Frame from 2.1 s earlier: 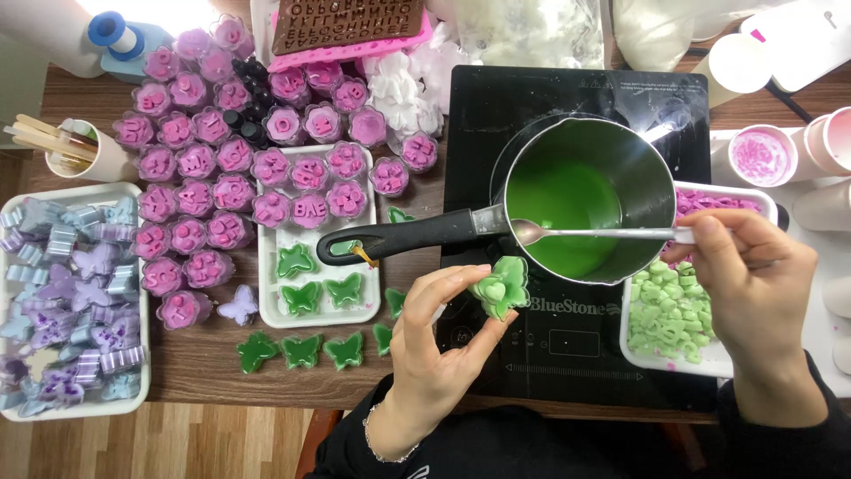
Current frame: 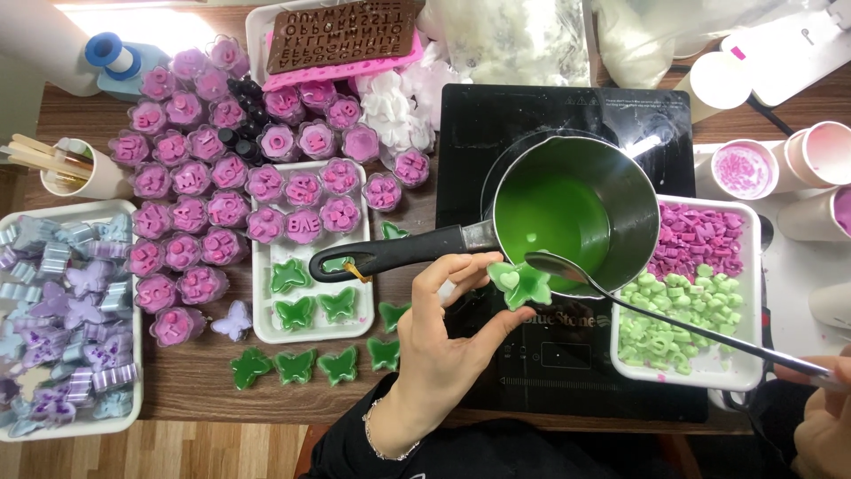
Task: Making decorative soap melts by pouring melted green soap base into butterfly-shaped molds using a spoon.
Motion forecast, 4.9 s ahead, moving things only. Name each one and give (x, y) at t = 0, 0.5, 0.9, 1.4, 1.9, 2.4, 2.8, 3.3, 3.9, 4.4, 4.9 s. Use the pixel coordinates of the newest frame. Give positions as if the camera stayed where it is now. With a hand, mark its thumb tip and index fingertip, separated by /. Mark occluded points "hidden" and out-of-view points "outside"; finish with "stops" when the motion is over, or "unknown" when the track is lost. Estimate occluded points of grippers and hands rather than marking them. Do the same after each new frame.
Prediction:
green butterfly-shaped mold with heart decoration: (520, 283) (521, 289) (525, 289) (523, 285) (505, 285) (496, 278) (495, 287) (493, 292) (492, 285) (513, 297) (533, 301)
long-handled metal spoon: (685, 326) (694, 297) (701, 276) (710, 250) (701, 227) (688, 227) (681, 226) (669, 227) (656, 230) (623, 235) (596, 242)
left hand: (528, 309)/(472, 254) (529, 317)/(472, 265) (530, 316)/(473, 267) (528, 319)/(467, 263) (512, 315)/(458, 265) (496, 307)/(453, 282) (503, 317)/(449, 282) (508, 322)/(448, 283) (497, 315)/(443, 294) (513, 329)/(451, 295) (529, 329)/(472, 300)

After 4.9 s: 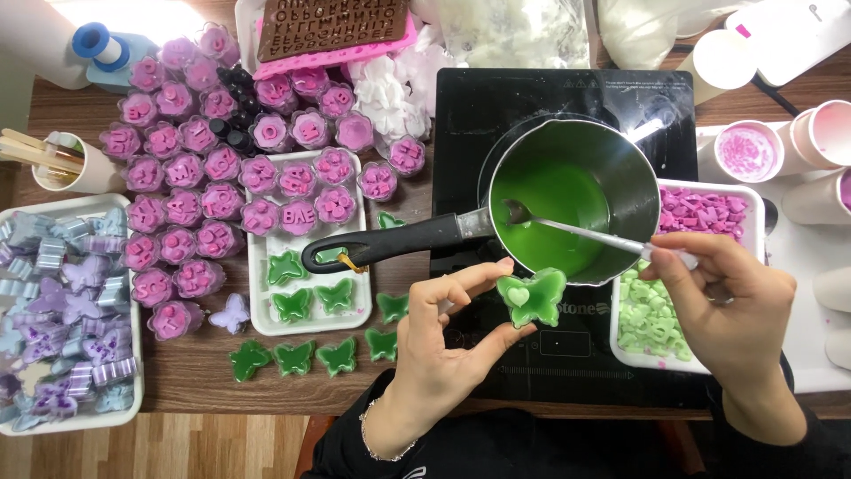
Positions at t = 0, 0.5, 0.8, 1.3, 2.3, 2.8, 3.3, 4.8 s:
green butterfly-shaped mold with heart decoration: (531, 297) (541, 308) (544, 311) (551, 309) (642, 336) (661, 328) (675, 323) (667, 319)
metal tweezers: hidden hidden hidden hidden (818, 344) (821, 336) (763, 319) (753, 296)
left hand: (526, 325)/(468, 297) (537, 335)/(477, 298) (538, 337)/(480, 297) (541, 333)/(484, 304) (633, 367)/(590, 318) (654, 359)/(616, 306) (663, 352)/(628, 311) (655, 348)/(621, 309)
right hand: (658, 251)/(662, 236) (641, 262)/(650, 240) (641, 264)/(650, 243) (651, 269)/(662, 244) (822, 310)/(743, 298) outside/(787, 327) (740, 316)/(742, 304) (728, 297)/(735, 286)

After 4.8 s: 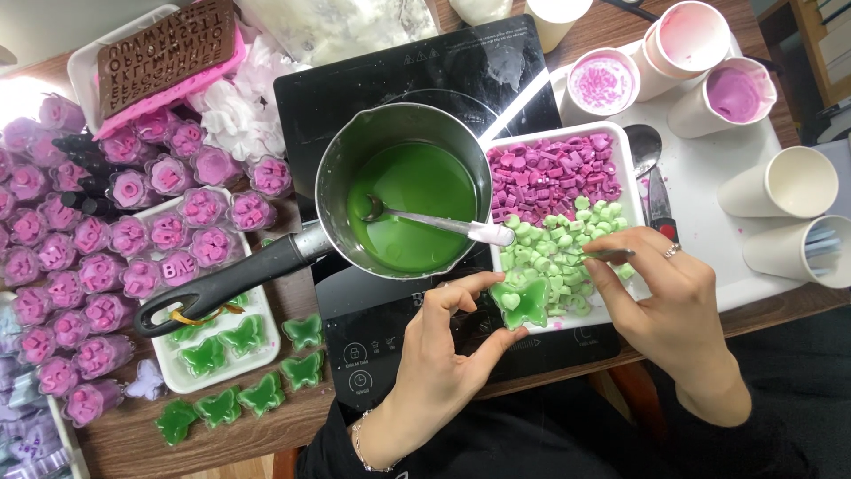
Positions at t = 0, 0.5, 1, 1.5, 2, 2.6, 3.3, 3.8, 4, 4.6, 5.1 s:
metal tweezers: (609, 254) (613, 251) (668, 254) (631, 290) (628, 305) (632, 272) (613, 295) (611, 292) (622, 301) (625, 291) (612, 300)
right hand: (588, 261)/(592, 248) (595, 258)/(597, 248) (652, 261)/(649, 247) (620, 299)/(619, 280) (604, 313)/(606, 300) (612, 278)/(617, 260) (595, 299)/(592, 284) (595, 299)/(596, 284) (601, 310)/(600, 293) (599, 295)/(602, 283) (591, 306)/(589, 294)

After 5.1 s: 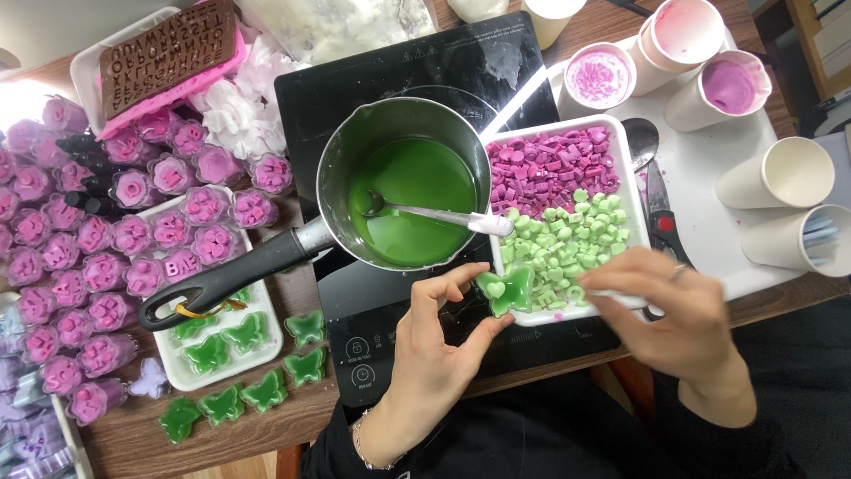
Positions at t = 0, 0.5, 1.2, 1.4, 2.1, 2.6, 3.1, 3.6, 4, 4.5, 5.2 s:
green butterfly-shaped mold with heart decoration: (505, 291) (499, 289) (501, 289) (500, 289) (514, 292) (525, 300) (525, 300) (518, 297) stops
metal tweezers: (609, 293) (591, 294) (594, 280) (640, 255) (656, 254) (646, 233) (626, 243) (666, 231) (625, 250) (636, 279) (631, 267)
left hand: (505, 318)/(456, 293) (501, 316)/(450, 293) (502, 316)/(451, 293) (500, 315)/(450, 294) (512, 320)/(464, 295) (524, 329)/(484, 286) (524, 331)/(484, 288) (516, 327)/(476, 287) (510, 318)/(463, 294) stops
right hand: (589, 299)/(587, 287) (581, 299)/(574, 282) (576, 289)/(577, 275) (620, 258)/(624, 243) (644, 262)/(648, 244) (617, 227)/(629, 214) (604, 224)/(612, 220) (654, 237)/(660, 225) (618, 260)/(617, 241) (611, 282)/(619, 270) (611, 270)/(623, 260)

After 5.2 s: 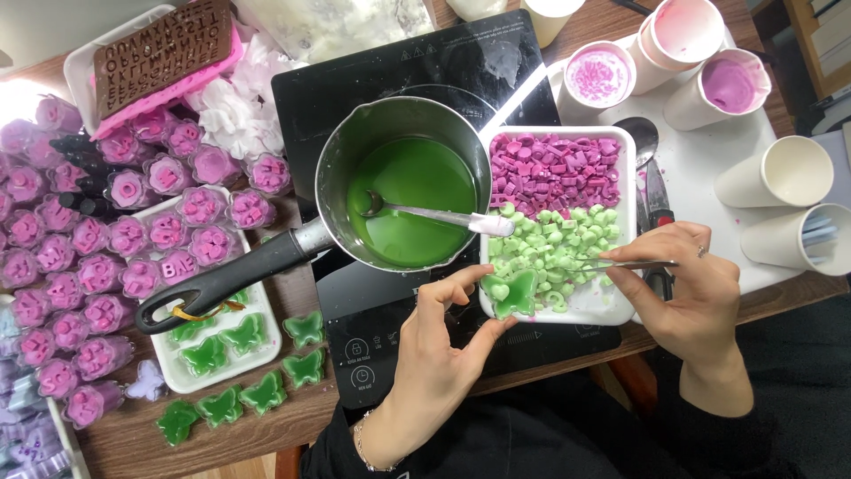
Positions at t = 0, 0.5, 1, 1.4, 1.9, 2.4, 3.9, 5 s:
green butterfly-shaped mold with heart decoration: (509, 293) (511, 293) (513, 296) (513, 296) (512, 297) (511, 297) (527, 301) (521, 298)
metal tweezers: (626, 265) (632, 297) (590, 307) (588, 308) (591, 312) (633, 307) (626, 263) (613, 258)
small pale green round decoration: hidden (559, 306) (523, 305) (521, 304) (520, 304) (520, 302) (538, 307) (532, 305)
left hand: (508, 320)/(461, 291) (508, 320)/(465, 289) (510, 325)/(471, 278) (510, 326)/(473, 277) (509, 326)/(472, 277) (507, 325)/(461, 292) (525, 330)/(479, 292) (520, 329)/(481, 281)
right hand: (606, 268)/(618, 258) (610, 305)/(625, 284) (572, 311)/(580, 298) (569, 315)/(576, 301) (568, 317)/(578, 305) (607, 301)/(621, 292) (612, 268)/(622, 262) (605, 276)/(608, 265)

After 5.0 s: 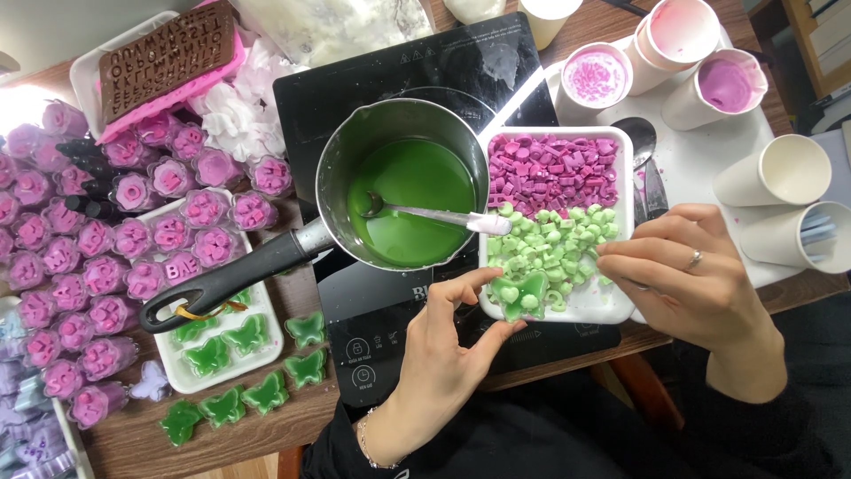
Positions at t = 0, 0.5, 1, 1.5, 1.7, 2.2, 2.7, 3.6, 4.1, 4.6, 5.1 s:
metal tweezers: (609, 255) (641, 246) (640, 241) (626, 244) (630, 259) (616, 257) (634, 266) (580, 296) (584, 299) (618, 296) (581, 318)
tiny pale green decoration: hidden hidden hidden hidden hidden hidden (574, 269) (530, 282) stops
right hand: (602, 274)/(604, 262) (621, 252)/(632, 237) (634, 248)/(636, 232) (613, 253)/(618, 237) (612, 266)/(621, 251) (602, 267)/(605, 253) (619, 274)/(634, 258) (562, 298)/(567, 290) (564, 304)/(575, 298) (584, 295)/(598, 288) (565, 321)/(573, 317)

